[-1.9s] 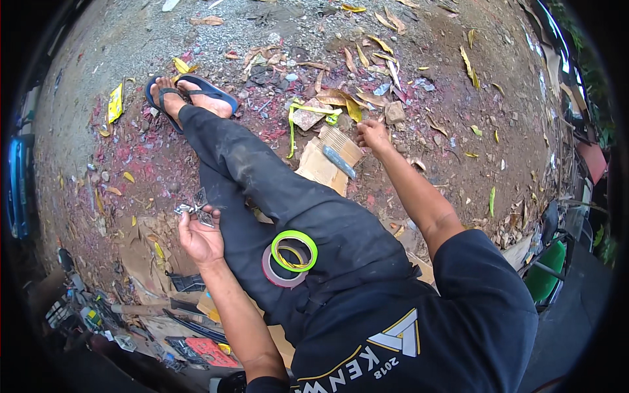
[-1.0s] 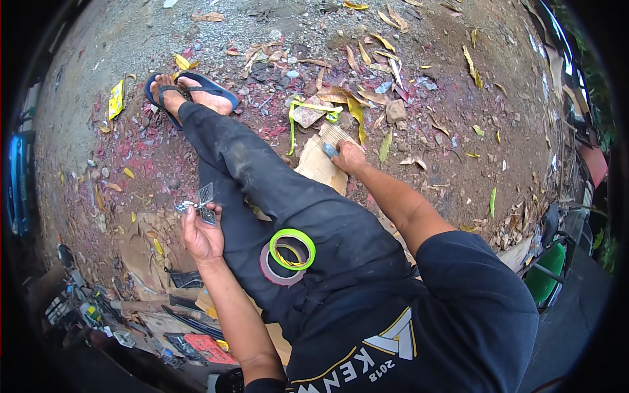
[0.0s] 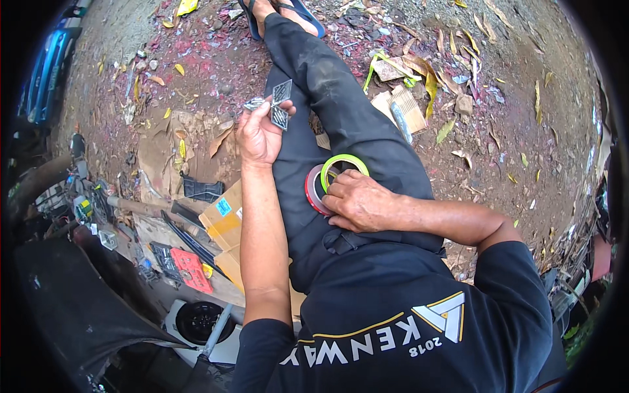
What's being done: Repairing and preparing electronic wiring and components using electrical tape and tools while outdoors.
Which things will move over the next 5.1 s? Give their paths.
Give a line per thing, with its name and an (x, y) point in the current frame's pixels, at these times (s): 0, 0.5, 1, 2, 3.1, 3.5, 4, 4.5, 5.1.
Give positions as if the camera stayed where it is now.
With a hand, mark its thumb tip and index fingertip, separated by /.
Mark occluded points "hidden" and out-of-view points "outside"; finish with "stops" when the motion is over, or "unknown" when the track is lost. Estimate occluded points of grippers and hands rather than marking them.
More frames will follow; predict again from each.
silver three-diamond car emblem: (272, 105) (271, 126) (274, 156) (271, 126) (276, 141) (216, 158) (231, 142) (262, 132) (217, 128)
red double-sided tape roll: (326, 190) (324, 195) (319, 185) (310, 165) (300, 149) (258, 160) (279, 155) (297, 148) (252, 140)
left hand: (261, 104)/(268, 95) (257, 126)/(261, 114) (274, 140)/(287, 134) (280, 121)/(280, 122) (277, 135)/(264, 128) (221, 150)/(226, 145) (231, 139)/(240, 141) (268, 126)/(267, 122) (211, 123)/(222, 126)
right hand: (337, 222)/(332, 203) (328, 209)/(332, 207) (330, 154)/(321, 179) (339, 147)/(337, 147) (329, 143)/(322, 113) (429, 58)/(426, 54) (439, 144)/(435, 137) (320, 137)/(312, 123) (383, 209)/(382, 204)

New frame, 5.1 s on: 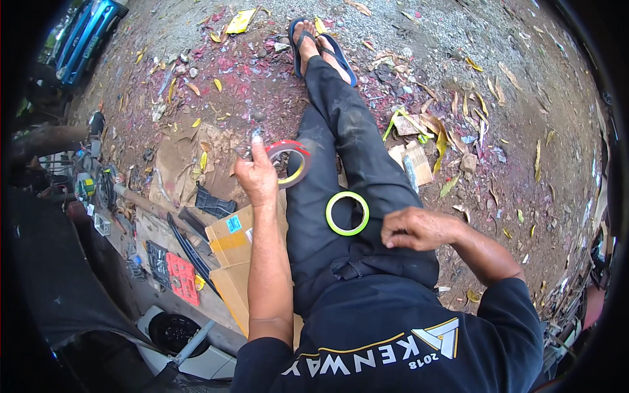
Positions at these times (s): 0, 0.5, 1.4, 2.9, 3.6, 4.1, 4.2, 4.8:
silver three-diamond car emblem: (255, 145) (251, 153) (292, 168) (273, 177) (259, 187) (260, 171) (272, 163) (291, 153)
red double-sided tape roll: (283, 164) (289, 166) (316, 158) (305, 170) (298, 177) (291, 173) (296, 174) (311, 174)
left hand: (252, 139)/(259, 145) (251, 144)/(263, 149) (306, 160)/(300, 155) (284, 169)/(281, 160) (268, 175)/(267, 167) (263, 167)/(274, 167) (271, 165)/(288, 171) (287, 153)/(296, 181)
right hand: (391, 242)/(389, 238) (345, 168)/(343, 159) (328, 150)/(333, 149) (356, 118)/(358, 115) (335, 130)/(338, 127) (306, 155)/(302, 145) (307, 159)/(303, 147) (321, 148)/(318, 145)

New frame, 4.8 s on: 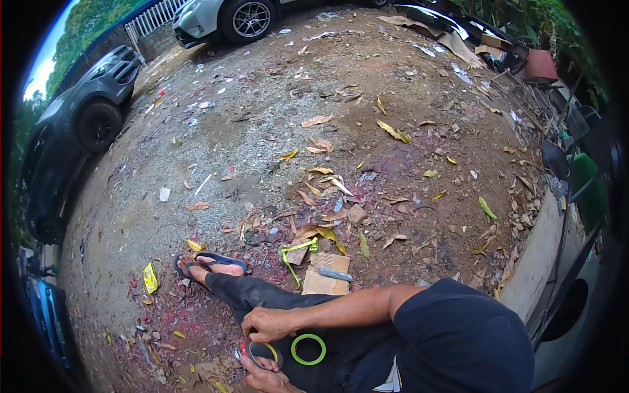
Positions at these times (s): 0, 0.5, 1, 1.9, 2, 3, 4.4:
silver three-diamond car emblem: (239, 355) (244, 352) (241, 356) (241, 372) (241, 373) (251, 372) (241, 373)
left hand: (236, 357)/(258, 364) (244, 350)/(260, 347) (241, 350)/(239, 348) (241, 365)/(236, 356) (242, 365)/(237, 357) (250, 363)/(246, 357) (242, 368)/(237, 358)
right hand: (252, 337)/(250, 335) (255, 331)/(250, 328) (245, 322)/(243, 317) (250, 338)/(244, 337) (251, 337)/(246, 336) (261, 336)/(250, 339) (252, 339)/(243, 343)

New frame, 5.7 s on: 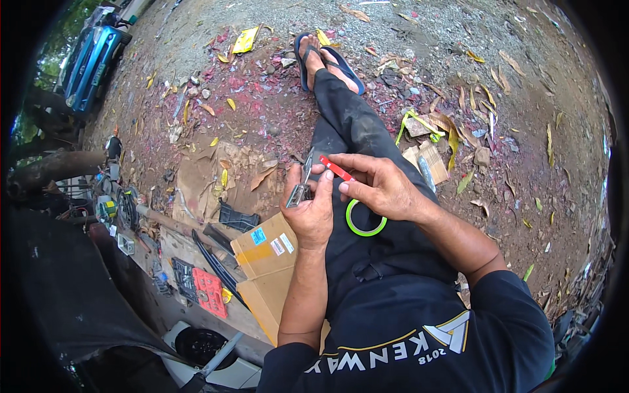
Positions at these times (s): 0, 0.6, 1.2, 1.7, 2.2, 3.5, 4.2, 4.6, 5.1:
silver three-diamond car emblem: (303, 183) (315, 173) (314, 174) (332, 175) (333, 169) (300, 175) (313, 174) (301, 184) (290, 188)
red double-sided tape roll: (337, 172) (340, 174) (345, 172) (348, 177) (348, 174) (352, 169) (347, 159) (348, 151) (345, 154)
left hand: (327, 172)/(314, 165) (325, 171)/(319, 167) (332, 170)/(327, 164) (334, 171)/(320, 159) (334, 172)/(324, 156) (305, 171)/(305, 156) (324, 170)/(321, 162) (310, 181)/(314, 172) (289, 180)/(297, 164)
right hand: (342, 186)/(330, 160) (344, 187)/(333, 163) (350, 179)/(338, 158) (348, 185)/(340, 164) (350, 181)/(341, 168) (384, 175)/(364, 160) (349, 173)/(346, 153) (348, 168)/(345, 154) (351, 183)/(348, 168)

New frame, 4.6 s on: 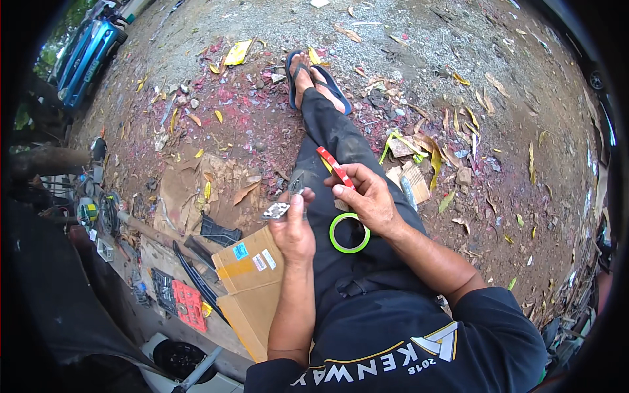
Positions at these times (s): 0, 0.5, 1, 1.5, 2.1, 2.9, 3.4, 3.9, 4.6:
silver three-diamond car emblem: (288, 200) (277, 203) (292, 202) (283, 213) (295, 219) (294, 216) (292, 215) (281, 218) (289, 213)
red double-sided tape roll: (335, 169) (332, 172) (326, 175) (327, 175) (325, 179) (328, 179) (326, 181) stops
left hand: (297, 197)/(300, 189) (277, 196)/(285, 180) (281, 202)/(276, 183) (269, 204)/(259, 197) (286, 205)/(289, 189) (311, 202)/(304, 197) (308, 206)/(304, 197) (297, 202)/(287, 192) (305, 200)/(286, 175)
right hand: (335, 186)/(332, 172) (338, 200)/(335, 186) (334, 210)/(331, 189) (335, 206)/(332, 192) (330, 208)/(329, 193) (327, 213)/(327, 196) stops

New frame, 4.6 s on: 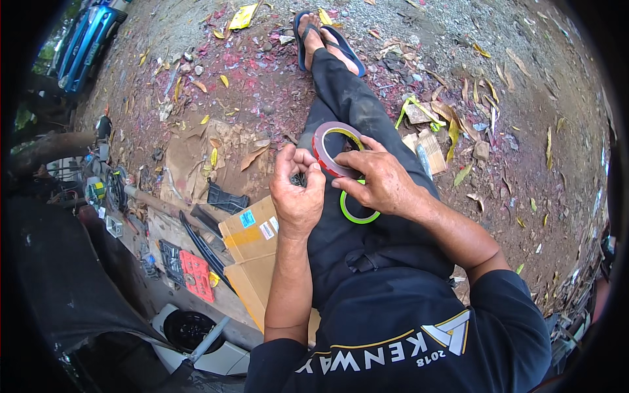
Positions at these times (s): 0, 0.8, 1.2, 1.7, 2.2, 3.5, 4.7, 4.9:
silver three-diamond car emblem: (298, 180) (303, 216) (333, 302) (335, 208) (332, 186) (327, 186) (332, 189) (342, 192)
red double-sided tape roll: (339, 150) (348, 178) (398, 202) (356, 213) (355, 186) (349, 184) (380, 170) (395, 154)
left hand: (315, 166)/(295, 138) (282, 189)/(288, 178) (338, 302)/(339, 274) (330, 215)/(333, 206) (335, 194)/(332, 178) (334, 187)/(332, 181) (341, 194)/(315, 164) (354, 193)/(331, 165)
right hand: (339, 186)/(339, 164) (351, 184)/(350, 177) (396, 206)/(396, 200) (362, 216)/(363, 209) (361, 187)/(364, 179) (353, 183)/(357, 178) (379, 182)/(373, 166) (388, 183)/(383, 167)

